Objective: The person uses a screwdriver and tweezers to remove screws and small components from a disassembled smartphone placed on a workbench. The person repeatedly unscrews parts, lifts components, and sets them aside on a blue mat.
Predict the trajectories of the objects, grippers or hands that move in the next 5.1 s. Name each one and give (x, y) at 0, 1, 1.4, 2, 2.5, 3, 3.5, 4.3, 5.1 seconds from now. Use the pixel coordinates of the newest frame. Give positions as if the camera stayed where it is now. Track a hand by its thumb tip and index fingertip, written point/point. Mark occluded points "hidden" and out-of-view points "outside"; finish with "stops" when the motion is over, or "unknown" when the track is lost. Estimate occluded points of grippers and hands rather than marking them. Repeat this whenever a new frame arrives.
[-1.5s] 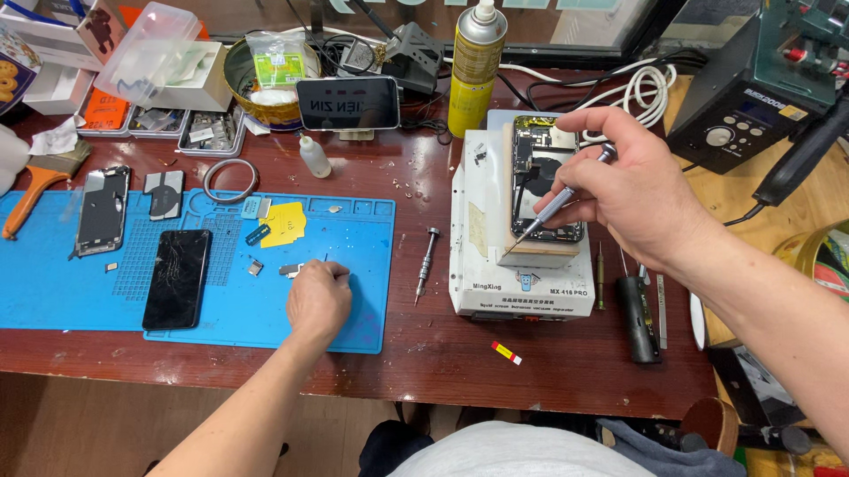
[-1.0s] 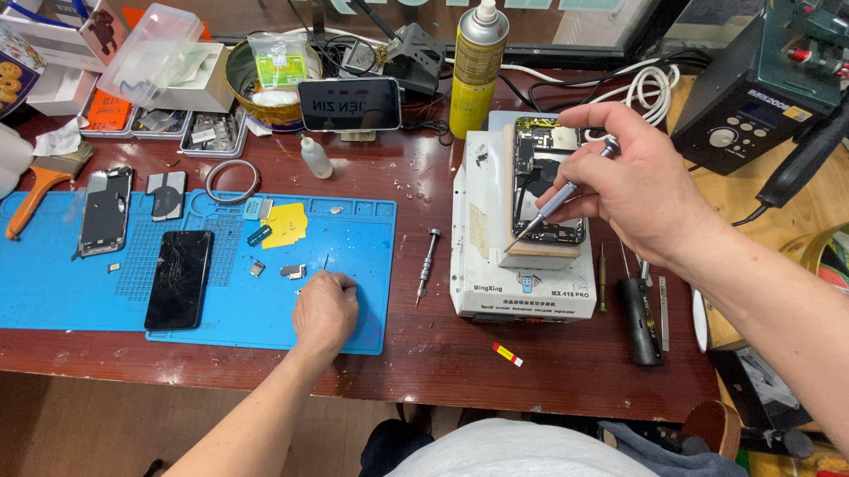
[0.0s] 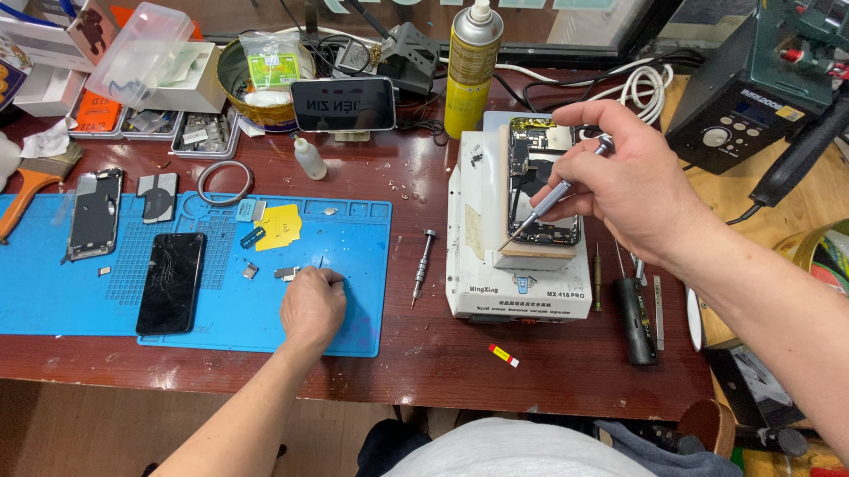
silver-blue precision screwdriver: (554, 195) (587, 160) (578, 186) (567, 183) (553, 182) (550, 180) (551, 175) stops
right hand: (562, 165)/(553, 124) (602, 131)/(617, 95) (577, 145)/(567, 151) (551, 190)/(542, 188) (538, 190)/(540, 205) (537, 193)/(537, 200) (550, 189)/(538, 196) stops

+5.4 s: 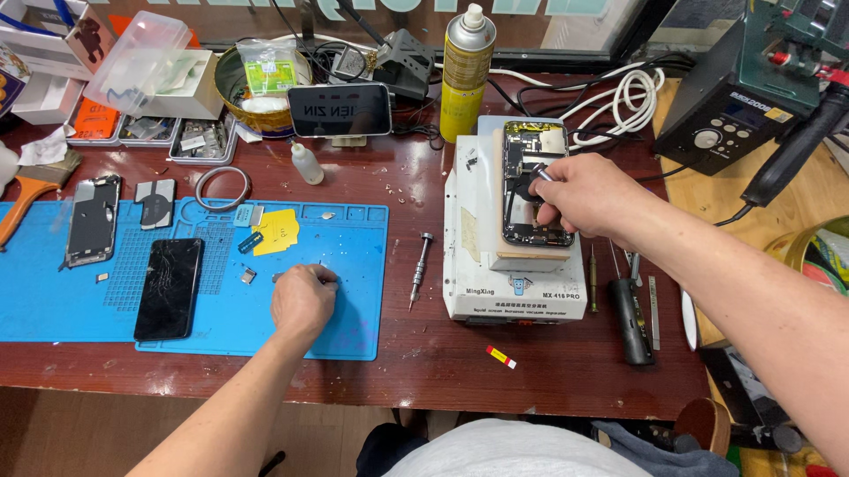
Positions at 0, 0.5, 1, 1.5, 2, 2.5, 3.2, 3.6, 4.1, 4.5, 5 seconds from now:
silver-blue precision screwdriver: (545, 176) (552, 175) (765, 138) hidden hidden hidden hidden hidden (719, 230) (669, 210) (723, 183)
left hand: (333, 286)/(333, 278) (333, 287)/(333, 279) (328, 214)/(326, 215) (536, 246)/(527, 208) (519, 248)/(514, 244) (508, 254)/(504, 254) (499, 256)/(479, 286) (482, 268)/(477, 248) (526, 248)/(528, 213) (524, 253)/(526, 228) (538, 247)/(520, 214)
right hand: (538, 191)/(534, 204) (536, 191)/(537, 208) (610, 148)/(605, 163) (661, 166)/(637, 172) (628, 171)/(614, 162) (618, 171)/(604, 161) (603, 176)/(594, 165) (579, 177)/(572, 165) (549, 243)/(549, 221) (547, 249)/(550, 229) (567, 212)/(565, 201)

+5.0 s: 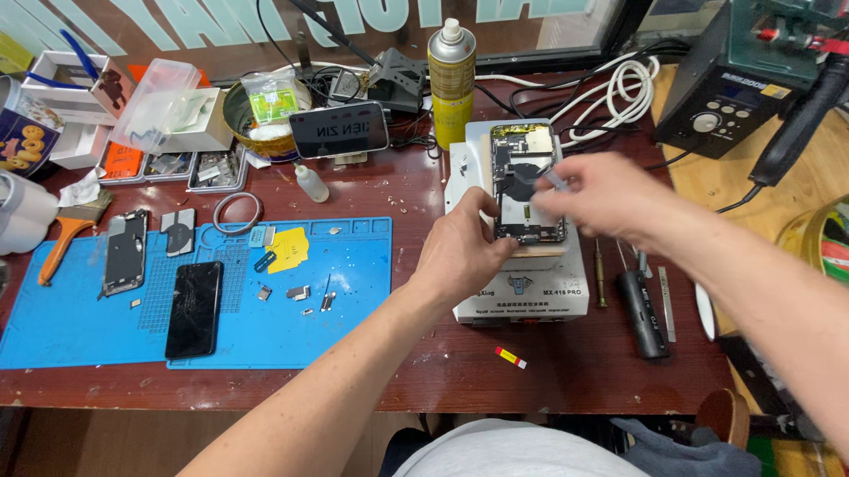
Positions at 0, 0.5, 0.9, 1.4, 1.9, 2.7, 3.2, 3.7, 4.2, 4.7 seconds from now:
silver-blue precision screwdriver: (560, 183) (625, 233) (689, 243) (699, 257) stops
curved metal tweezers: (635, 253) (635, 253) (635, 253) (645, 178) (609, 202) (584, 217) (578, 213) (597, 209) (587, 215) (599, 204)
left hand: (513, 247)/(494, 216) (514, 240)/(510, 219) (513, 244)/(512, 223) (524, 246)/(519, 216) (526, 252)/(521, 221) (523, 254)/(519, 222) (530, 249)/(529, 219) stops
right hand: (546, 209)/(545, 199) (601, 244)/(614, 239) (649, 236)/(664, 224) (629, 202)/(637, 196) (583, 219)/(569, 207) (575, 224)/(569, 219) (570, 217)/(579, 212) (586, 209)/(582, 200) (575, 214)/(573, 210) (588, 204)/(584, 202)

